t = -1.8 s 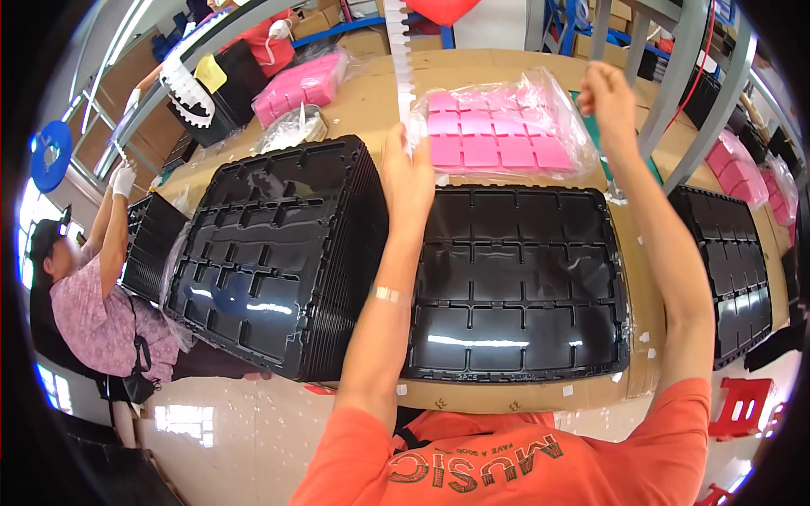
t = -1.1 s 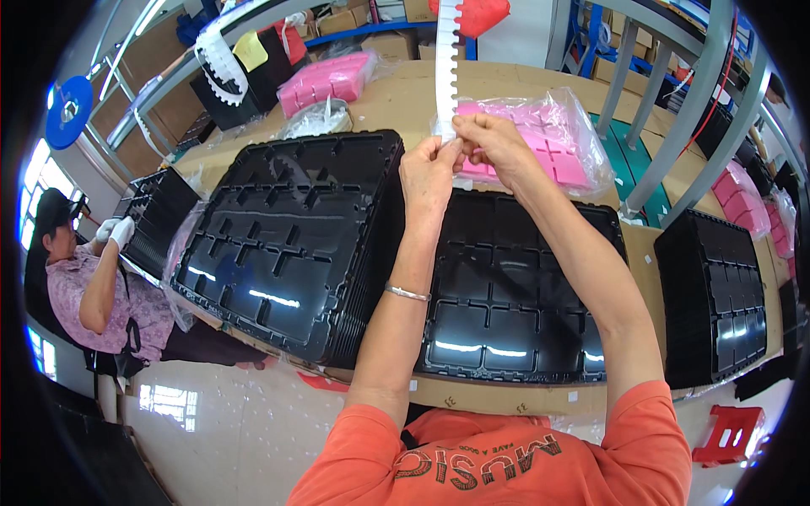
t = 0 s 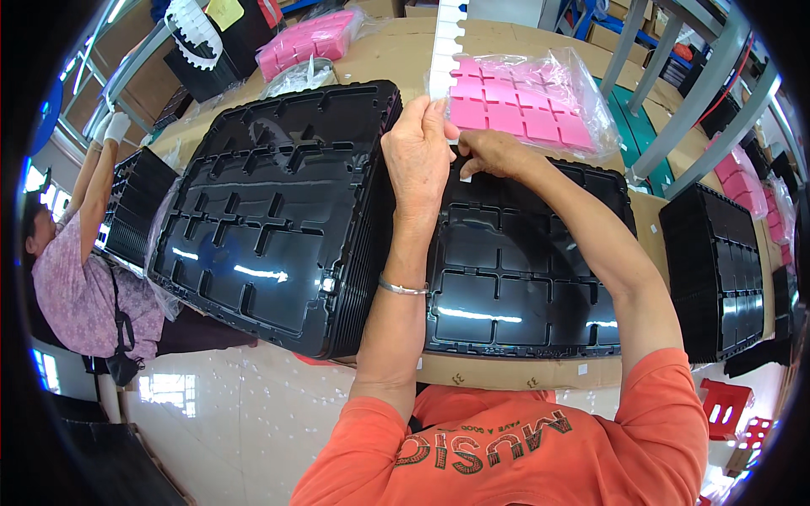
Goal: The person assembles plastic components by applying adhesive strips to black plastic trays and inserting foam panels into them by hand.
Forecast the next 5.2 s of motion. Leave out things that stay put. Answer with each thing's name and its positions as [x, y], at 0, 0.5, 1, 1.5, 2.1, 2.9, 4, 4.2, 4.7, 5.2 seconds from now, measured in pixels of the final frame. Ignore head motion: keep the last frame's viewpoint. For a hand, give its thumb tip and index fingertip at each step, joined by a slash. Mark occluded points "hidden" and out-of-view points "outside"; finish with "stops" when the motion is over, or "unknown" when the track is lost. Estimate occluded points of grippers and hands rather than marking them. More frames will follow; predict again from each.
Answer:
white strip of adhesive tabs: [445, 48] [445, 40] [440, 58] [434, 76] [441, 56] [455, 40] [518, 144] stops
small white adhesive tab: hidden [437, 88] [453, 201] [455, 308] stops
small white adhesive tab: hidden hidden hidden hidden [465, 67] [612, 197] stops
small white adhesive tab: hidden hidden hidden hidden hidden hidden [631, 281] [628, 320] [619, 315] [619, 314]
left hand: [440, 103]/[447, 108] [435, 103]/[438, 105] [432, 94]/[432, 96] [436, 104]/[443, 101] [428, 102]/[429, 91] [433, 108]/[437, 100] [448, 201]/[426, 155] [434, 273]/[432, 235] [441, 313]/[441, 275] [443, 302]/[445, 286]
right hand: [465, 166]/[465, 152] [437, 79]/[444, 94] [479, 196]/[478, 201] [465, 203]/[467, 194] [479, 62]/[490, 80] [612, 186]/[613, 179] [634, 277]/[637, 271] [632, 322]/[637, 315] [622, 310]/[626, 293] [639, 296]/[638, 289]

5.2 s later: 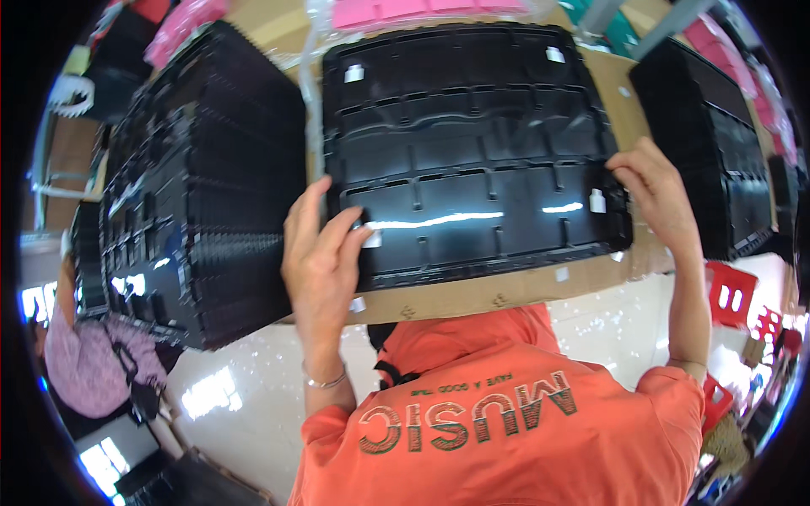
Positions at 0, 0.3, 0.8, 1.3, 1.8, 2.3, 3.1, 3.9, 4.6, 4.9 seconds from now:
small white adhesive tab: [372, 237] [372, 237] [375, 237] [374, 240] [374, 240] [368, 238] [388, 366] hidden hidden hidden
left hand: [358, 230]/[353, 212] [362, 240]/[357, 231] [362, 241]/[358, 232] [361, 236]/[359, 232] [362, 230]/[363, 227] [356, 238]/[355, 221] [353, 321]/[338, 323] [344, 73]/[348, 66] [350, 67]/[344, 67] [350, 68]/[347, 66]
right hand: [620, 177]/[618, 167] [606, 212]/[607, 192] [606, 210]/[608, 196] [607, 203]/[613, 199] [612, 321]/[611, 312] [609, 236]/[603, 222] [625, 238]/[620, 227] [569, 47]/[554, 49] [557, 48]/[559, 48] [644, 169]/[644, 163]

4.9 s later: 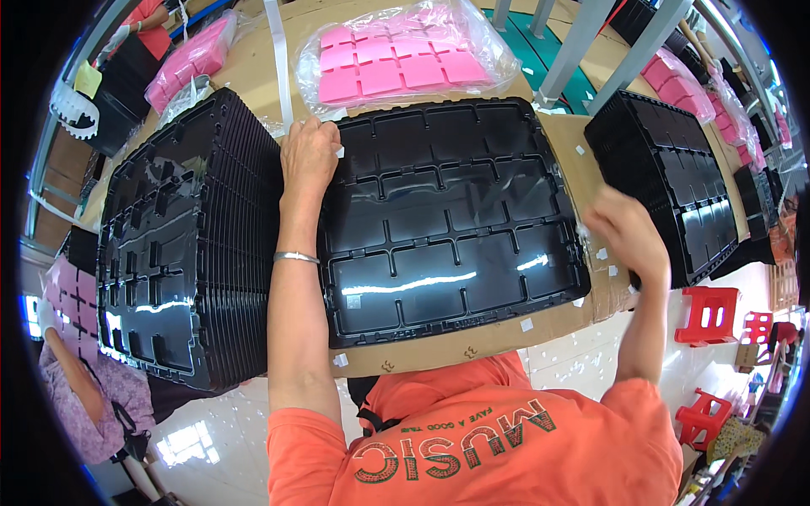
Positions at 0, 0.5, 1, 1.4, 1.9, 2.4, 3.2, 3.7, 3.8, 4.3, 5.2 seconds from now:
pink slotted foam sheet: [399, 61] [399, 61] [399, 61] [397, 51] [395, 51] [395, 53] [393, 57] [391, 61] [393, 58] [399, 62] [434, 178]
left hand: [334, 144]/[332, 142] [316, 349]/[323, 331] [353, 88]/[354, 74] [346, 110]/[341, 83] [339, 105]/[340, 89] [340, 94]/[341, 86] [346, 79]/[341, 74] [340, 102]/[334, 95] [342, 96]/[331, 91] [330, 74]/[334, 75] [344, 270]/[351, 255]
right hand: [596, 221]/[596, 216] [582, 181]/[572, 169] [471, 84]/[458, 63] [469, 69]/[470, 65] [474, 83]/[467, 69] [465, 74]/[469, 65] [441, 90]/[434, 57] [469, 76]/[463, 69] [479, 64]/[473, 54] [473, 55]/[476, 55] [568, 223]/[563, 214]

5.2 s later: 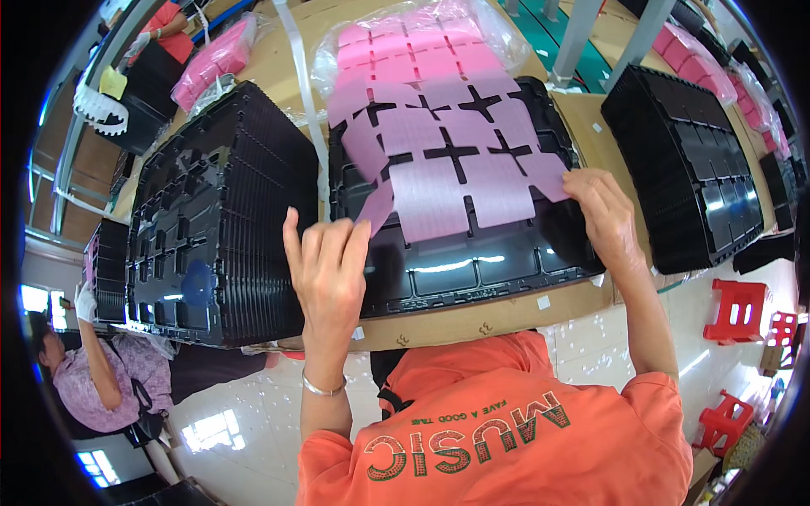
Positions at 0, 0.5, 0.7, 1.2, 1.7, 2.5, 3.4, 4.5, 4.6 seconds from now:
pink slotted foam sheet: [443, 152] [460, 186] [460, 188] [461, 187] [459, 186] [459, 186] [459, 186] [725, 50] hidden
left hand: [357, 240]/[363, 224] [383, 296]/[396, 282] [378, 299]/[395, 281] [409, 321]/[381, 295] [409, 328]/[372, 293] [372, 178]/[356, 157] [383, 144]/[359, 135] outside outside
right hand: [582, 196]/[575, 185] [584, 271]/[579, 245] [581, 275]/[575, 249] [610, 261]/[602, 244] [563, 281]/[582, 238] [551, 149]/[553, 118] [522, 117]/[529, 98] unknown

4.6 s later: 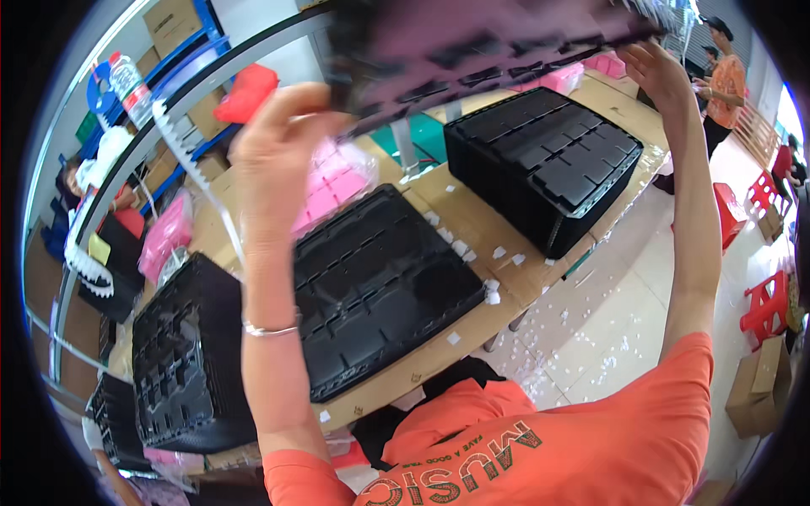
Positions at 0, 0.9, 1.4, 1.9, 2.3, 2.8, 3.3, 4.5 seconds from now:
white strip of adhesive tabs: [196, 175] [196, 175] [191, 154] [180, 166] [147, 224] [181, 251] [229, 279] [234, 277]
black plastic tray: [494, 44] [556, 155] [501, 151] stops
left hand: [329, 124]/[328, 100] [496, 179]/[506, 165] [217, 192]/[206, 191] [211, 221]/[218, 226] [190, 331]/[198, 331] [242, 375]/[246, 371] [278, 345]/[275, 341] [273, 339]/[269, 333]
right hand: [638, 33]/[620, 32] [655, 143]/[654, 136] [509, 131]/[501, 119] [146, 85]/[147, 83] [253, 14]/[246, 12] [271, 16]/[274, 16] [261, 336]/[277, 337] [262, 321]/[273, 322]

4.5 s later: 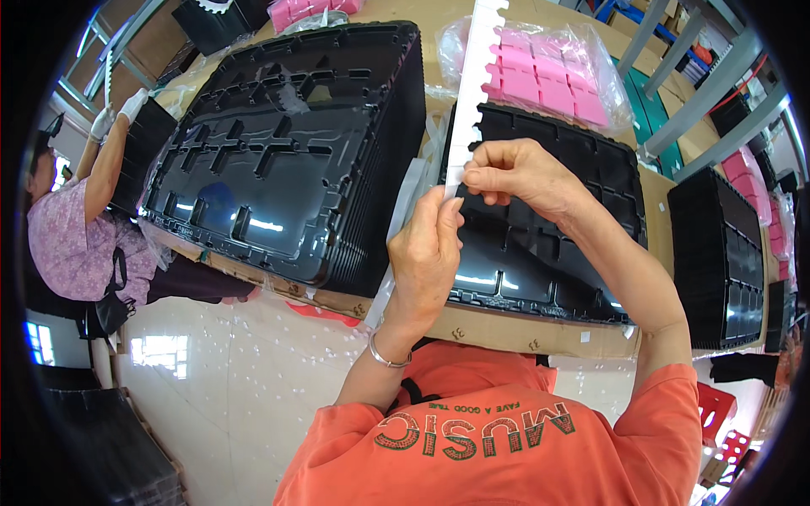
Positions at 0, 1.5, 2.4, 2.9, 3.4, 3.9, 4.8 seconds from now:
white strip of adhesive tabs: [471, 95] [438, 79] [457, 85] [462, 79] stops
small white adhesive tab: [458, 176] [458, 249] stops
small white adhesive tab: hidden hidden [456, 140] [642, 256] [623, 285] stops
left hand: [453, 203]/[453, 192] [428, 192]/[432, 176] [439, 201]/[442, 183] [448, 199]/[450, 160] [445, 250]/[453, 227] [450, 248]/[451, 241] [443, 242]/[445, 239]
right hand: [465, 175]/[468, 182] [630, 161]/[631, 155] [469, 143]/[468, 152] [652, 251]/[653, 250] [636, 275]/[637, 266] [640, 285]/[634, 276] [630, 283]/[634, 282]

